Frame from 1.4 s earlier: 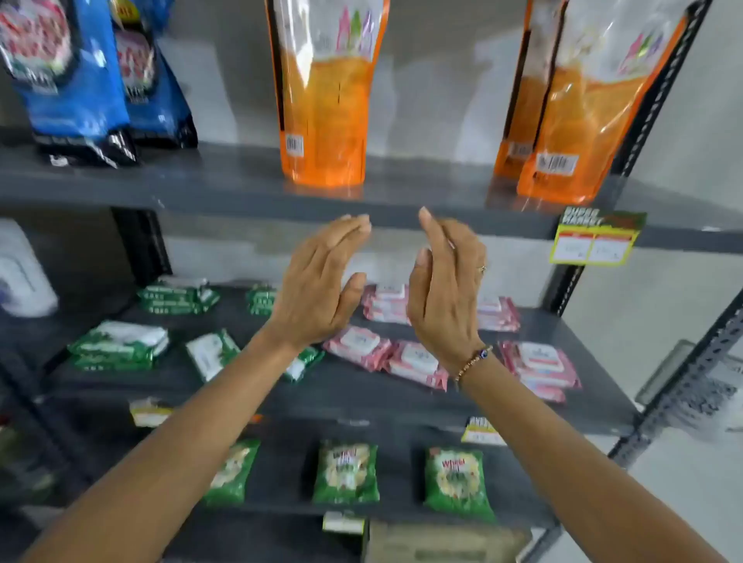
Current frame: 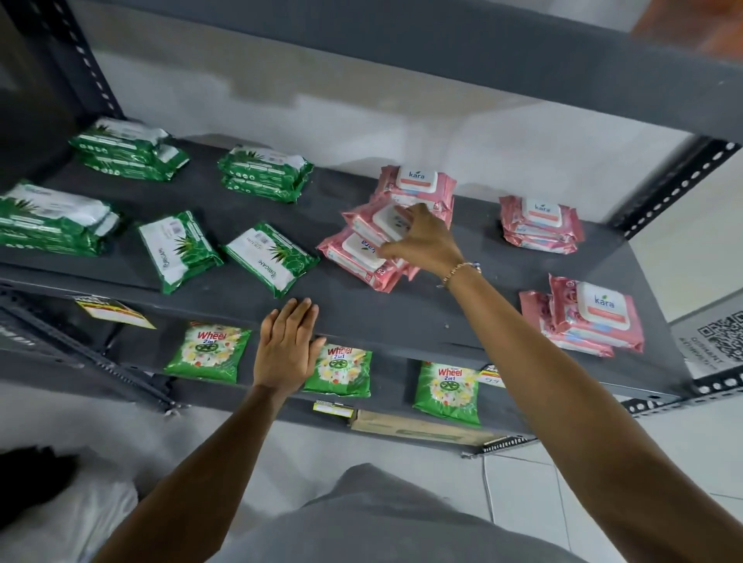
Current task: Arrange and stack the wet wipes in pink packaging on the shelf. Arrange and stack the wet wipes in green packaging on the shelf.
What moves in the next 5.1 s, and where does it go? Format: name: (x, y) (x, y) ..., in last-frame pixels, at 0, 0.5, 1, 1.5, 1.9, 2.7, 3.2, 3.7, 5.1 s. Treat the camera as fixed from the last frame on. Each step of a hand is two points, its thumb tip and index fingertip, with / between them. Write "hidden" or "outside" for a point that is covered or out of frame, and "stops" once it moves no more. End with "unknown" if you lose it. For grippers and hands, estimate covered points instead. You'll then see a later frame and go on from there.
pink wet wipes pack: (387, 226) (366, 235) (388, 240) (394, 253) (417, 258) (428, 270) (425, 269) (414, 268) (414, 268)
pink wet wipes pack: (358, 258) (358, 258) (381, 279) (389, 287) (407, 287) (420, 300) (416, 299) (399, 298) (399, 298)
green wet wipes pack: (272, 258) (272, 258) (272, 258) (272, 258) (272, 258) (272, 258) (272, 258) (272, 258) (136, 224)
left hand: (320, 326)/(308, 304) (320, 306)/(316, 306) (373, 235)/(342, 243) (374, 244)/(349, 276) (392, 246)/(389, 263) (404, 257)/(411, 273) (400, 255)/(407, 273) (316, 249)/(317, 236) (145, 300)/(142, 276)
right hand: (376, 252)/(400, 223) (377, 203)/(379, 224) (380, 251)/(383, 271) (410, 229)/(412, 243) (435, 271)/(438, 286) (451, 281)/(449, 294) (447, 281)/(444, 295) (442, 224)/(443, 244) (131, 253)/(177, 220)

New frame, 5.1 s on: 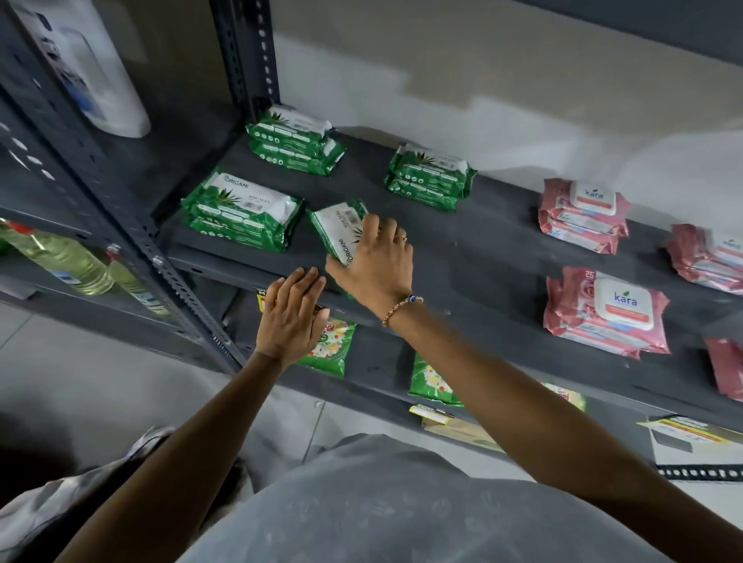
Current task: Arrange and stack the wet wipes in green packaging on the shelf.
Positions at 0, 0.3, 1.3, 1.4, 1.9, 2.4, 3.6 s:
green wet wipes pack: (344, 229) (348, 234) (394, 245) (393, 247) (401, 250) (405, 251) (415, 256)
green wet wipes pack: (338, 251) (363, 271) (382, 274) (382, 276) (392, 278) (395, 279) (424, 288)
left hand: (324, 301)/(317, 275) (343, 235)/(342, 259) (368, 220)/(351, 222) (377, 214)/(351, 223) (385, 227)/(360, 235) (387, 227)/(360, 238) (425, 247)/(408, 217)
right hand: (329, 256)/(368, 225) (361, 228)/(389, 215) (414, 249)/(419, 268) (420, 245)/(418, 263) (429, 247)/(428, 263) (432, 247)/(431, 265) (611, 288)/(610, 272)

